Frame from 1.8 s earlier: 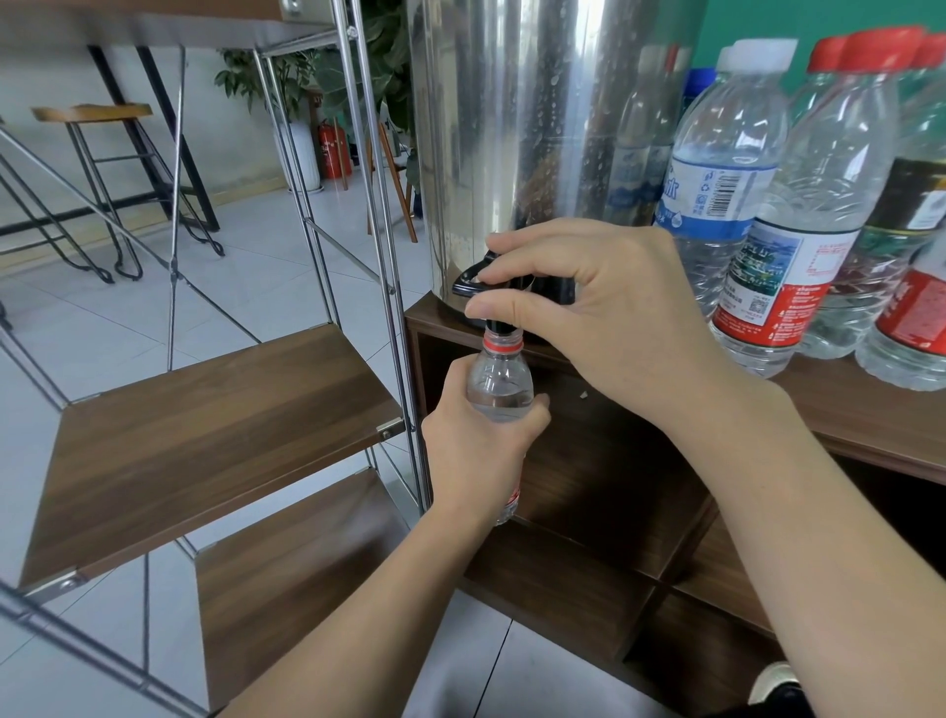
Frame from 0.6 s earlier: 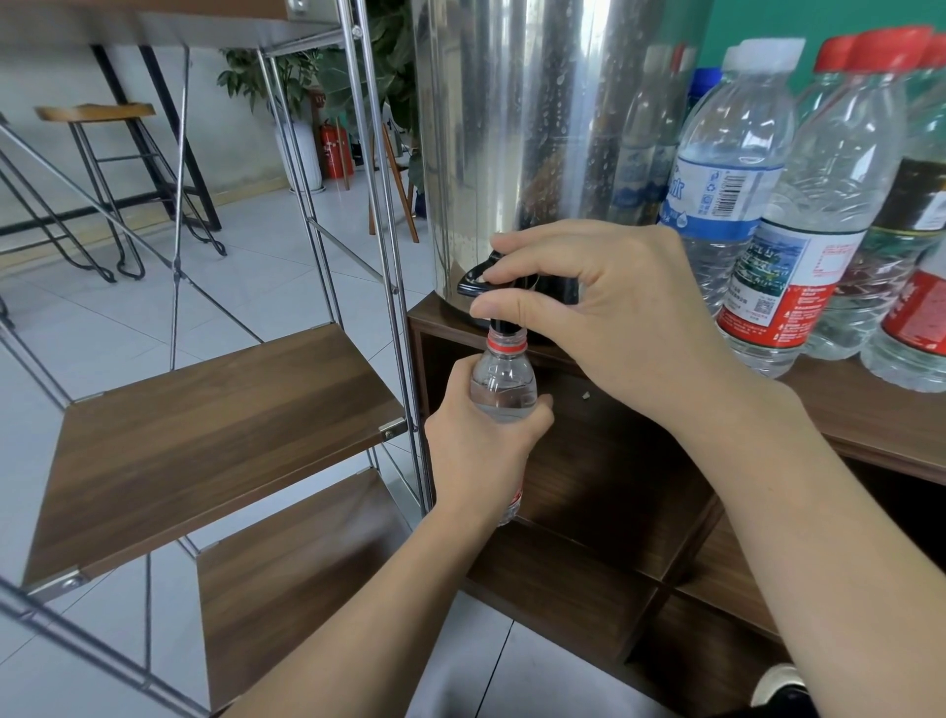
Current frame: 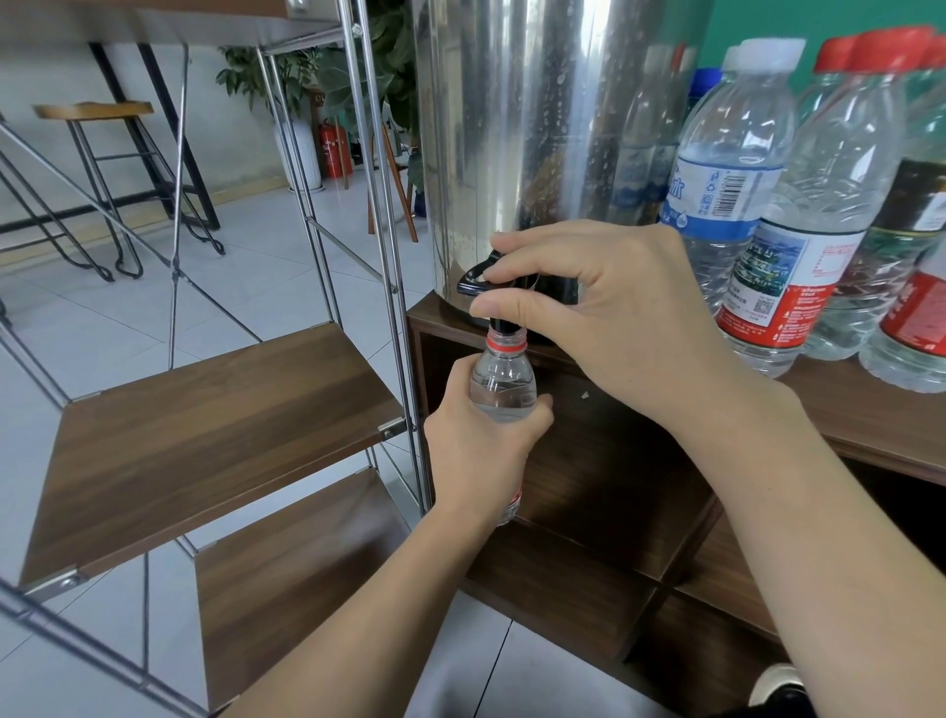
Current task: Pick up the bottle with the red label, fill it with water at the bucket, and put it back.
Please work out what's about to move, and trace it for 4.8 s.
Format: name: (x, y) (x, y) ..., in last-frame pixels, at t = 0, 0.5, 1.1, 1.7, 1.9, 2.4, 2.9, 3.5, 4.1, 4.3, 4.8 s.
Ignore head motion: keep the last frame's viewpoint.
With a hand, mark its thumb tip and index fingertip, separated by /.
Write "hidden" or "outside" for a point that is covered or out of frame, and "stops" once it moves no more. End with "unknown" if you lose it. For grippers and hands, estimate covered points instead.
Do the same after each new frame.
red-label water bottle: (503, 419) (504, 419) (504, 419) (502, 418) (503, 420) (503, 440) (525, 461) (594, 511) (612, 524) (612, 528) (637, 527)
red bottle cap: hidden hidden hidden hidden hidden (703, 374) (678, 382) (668, 415) (685, 447) (691, 452) (715, 427)
black tap lever: (477, 277) (478, 275) (481, 267) (509, 217) stops
left hand: (549, 396)/(505, 360) (549, 396)/(506, 360) (550, 395)/(506, 360) (547, 396)/(506, 365) (549, 397)/(510, 366) (552, 411)/(511, 381) (582, 443)/(535, 401) (672, 517)/(622, 444) (693, 545)/(646, 459) (691, 552)/(645, 466) (720, 532)/(673, 449)
right hand: (486, 288)/(487, 267) (487, 289)/(491, 271) (493, 269)/(499, 270) (541, 227)/(535, 214) (604, 254)/(596, 258) (678, 376)/(711, 352) (653, 403)/(666, 354) (658, 455)/(640, 398) (690, 482)/(657, 430) (682, 481)/(691, 450) (664, 434)/(762, 450)

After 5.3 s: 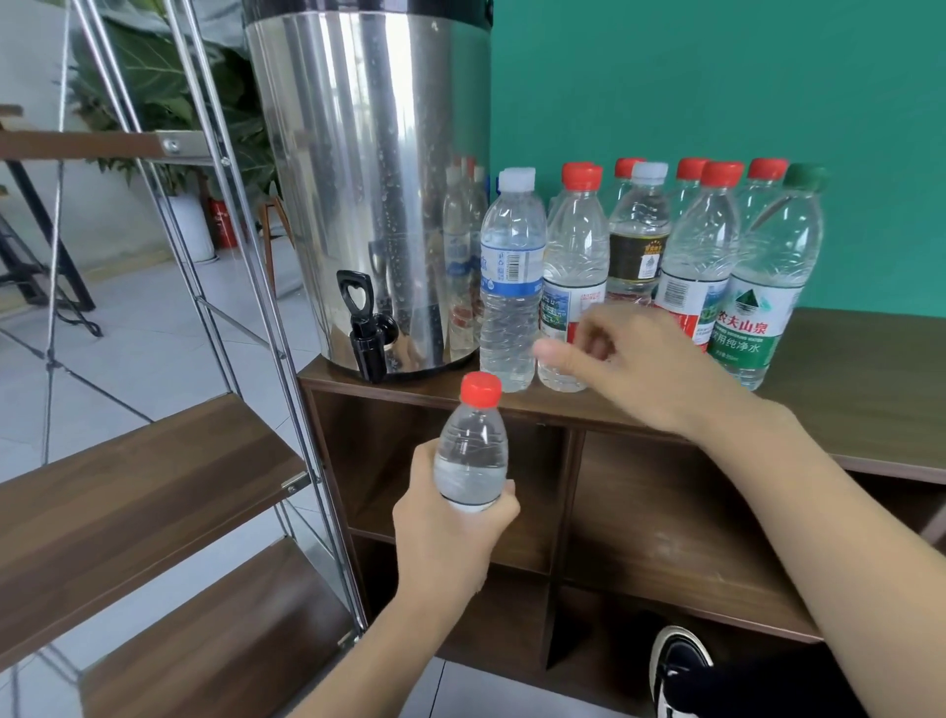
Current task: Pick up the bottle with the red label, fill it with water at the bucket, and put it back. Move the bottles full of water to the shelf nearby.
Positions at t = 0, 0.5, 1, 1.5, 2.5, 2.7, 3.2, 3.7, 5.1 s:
red-label water bottle: (467, 489) (431, 489) (255, 476) outside outside outside outside outside outside
red bottle cap: (480, 389) (442, 388) (236, 369) outside outside outside outside stops
red-label water bottle: (573, 274) (575, 280) (455, 345) (197, 420) (107, 417) (82, 404) (54, 388) stops
left hand: (516, 493)/(469, 448) (475, 485)/(428, 450) (311, 459)/(244, 437) (47, 498)/outside (23, 511)/outside (2, 487)/outside outside (24, 527)/outside (507, 438)/(477, 329)
right hand: (541, 349)/(584, 362) (543, 345)/(591, 302) (414, 426)/(445, 363) (162, 492)/(197, 436) (108, 489)/(133, 429) (83, 472)/(111, 411) (56, 449)/(83, 399) (114, 492)/(140, 452) (494, 364)/(531, 315)

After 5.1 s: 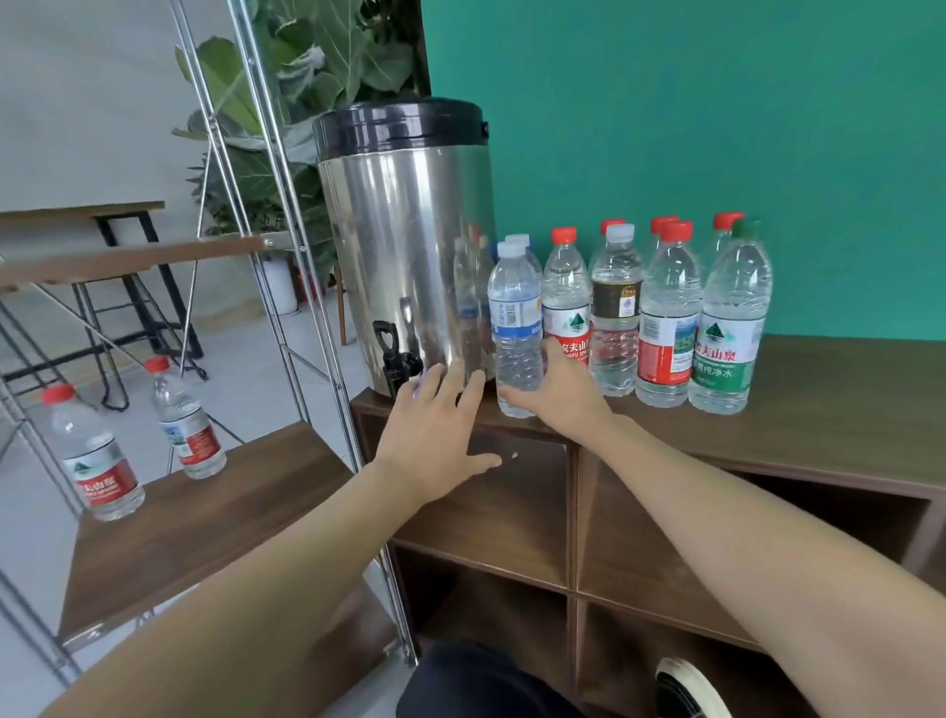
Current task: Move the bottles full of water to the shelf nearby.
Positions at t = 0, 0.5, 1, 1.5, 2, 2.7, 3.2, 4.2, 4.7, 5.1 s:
blue-label water bottle: (516, 329) (550, 337) (551, 335) (525, 348) (241, 464) (153, 486) (140, 482) (94, 476) stops
green-label water bottle: (732, 318) (732, 318) (732, 318) (703, 348) (384, 435) (269, 438) (265, 428) (257, 396) stops
left hand: (503, 450)/(479, 362) (551, 423)/(514, 350) (590, 374)/(541, 348) (562, 374)/(537, 352) (277, 475)/(242, 460) (198, 489)/(151, 478) (183, 509)/(132, 500) (146, 505)/(87, 502) (270, 544)/(223, 482) (485, 467)/(456, 377)
right hand: (497, 390)/(531, 350) (548, 408)/(569, 366) (705, 364)/(768, 330) (657, 390)/(690, 347) (356, 480)/(377, 435) (243, 474)/(264, 439) (258, 486)/(277, 443) (258, 448)/(281, 419) (305, 510)/(319, 461) (500, 451)/(515, 396)

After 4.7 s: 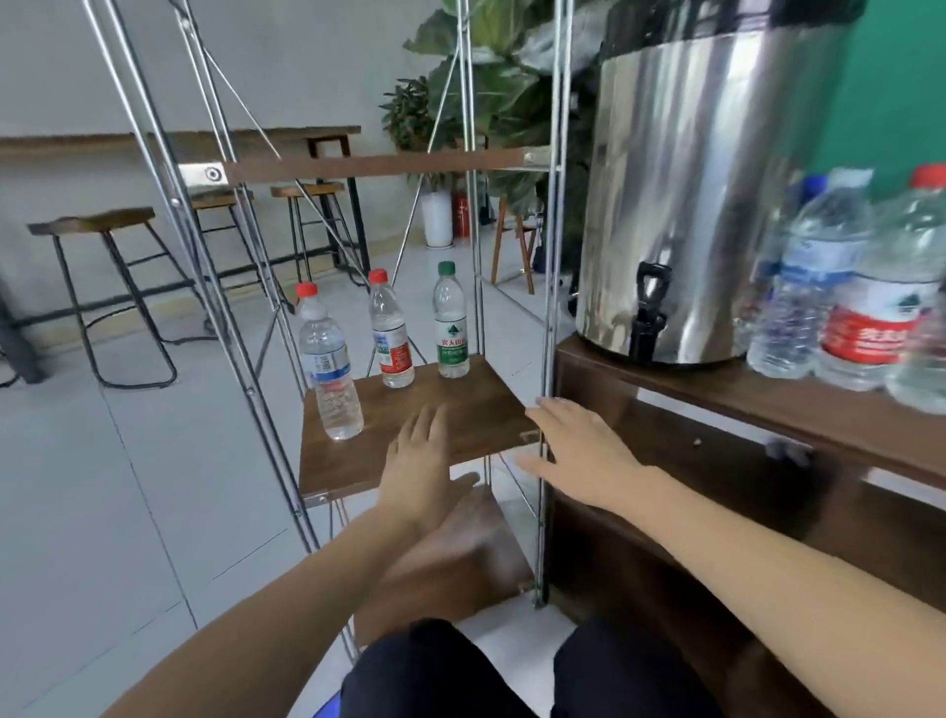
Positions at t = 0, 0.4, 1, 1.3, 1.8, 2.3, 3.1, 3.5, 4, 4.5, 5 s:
red-label water bottle: outside outside outside outside outside outside (425, 396) (406, 366) (405, 349) stops
red-label water bottle: outside outside outside outside outside outside (544, 394) (482, 352) (474, 336) stops
left hand: (476, 469)/(440, 399) (769, 465)/(748, 346) (929, 439)/(920, 329) (847, 419)/(839, 326) outside/(932, 329) outside/(935, 317) (464, 423)/(424, 390) (435, 392)/(405, 365) (435, 370)/(401, 349) (471, 467)/(452, 408) (741, 464)/(730, 360)
right hand: (516, 447)/(527, 400) (796, 450)/(816, 385) outside (939, 396)/outside outside outside (510, 431)/(531, 392) (455, 379)/(475, 350) (448, 363)/(468, 340) (517, 444)/(520, 401) (821, 442)/(843, 395)

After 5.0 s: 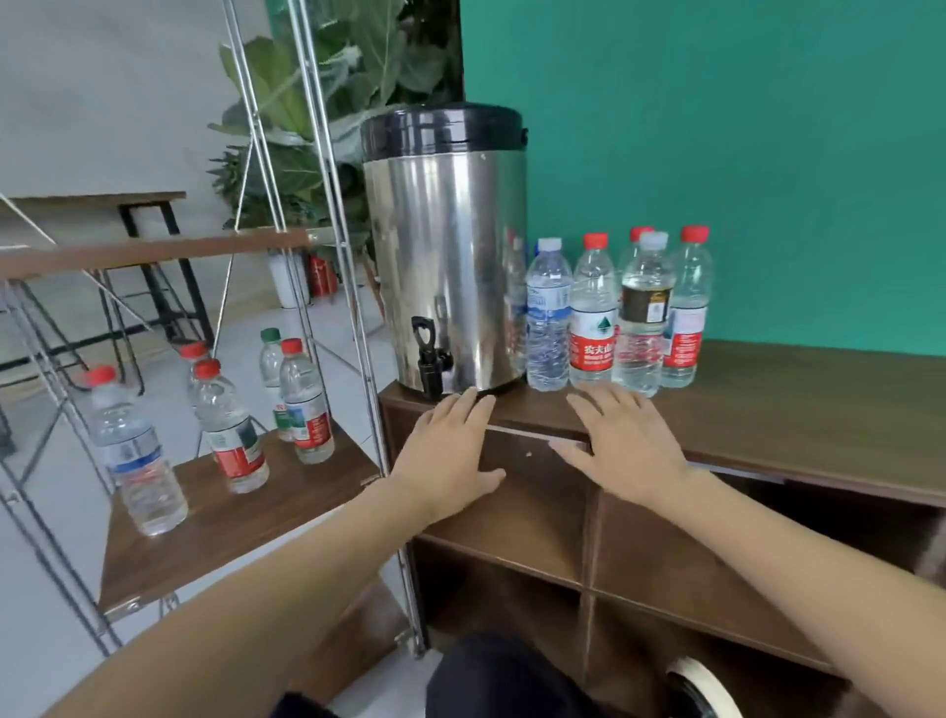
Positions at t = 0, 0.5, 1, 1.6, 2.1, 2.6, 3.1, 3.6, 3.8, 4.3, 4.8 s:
black-label water bottle: (645, 314) (644, 313) (590, 329) (591, 330) (530, 368) (211, 500) (129, 488) (126, 481) (132, 493) stops
red-label water bottle: (686, 308) (686, 308) (686, 308) (684, 305) (635, 342) (355, 447) (236, 449) stops
left hand: (507, 463)/(490, 384) (573, 419)/(559, 352) (554, 420)/(535, 356) (628, 355)/(591, 336) (561, 395)/(545, 376) (258, 512)/(224, 498) (173, 496)/(134, 487) (186, 515)/(134, 506) (236, 559)/(175, 534) (477, 473)/(459, 394) (550, 414)/(546, 348)
right hand: (552, 434)/(571, 396) (616, 351)/(657, 345) (568, 375)/(601, 346) (655, 340)/(694, 323) (598, 384)/(610, 349) (329, 495)/(338, 453) (208, 493)/(223, 460) (228, 500)/(247, 466) (277, 519)/(296, 465) (510, 444)/(520, 390) (598, 332)/(654, 296)

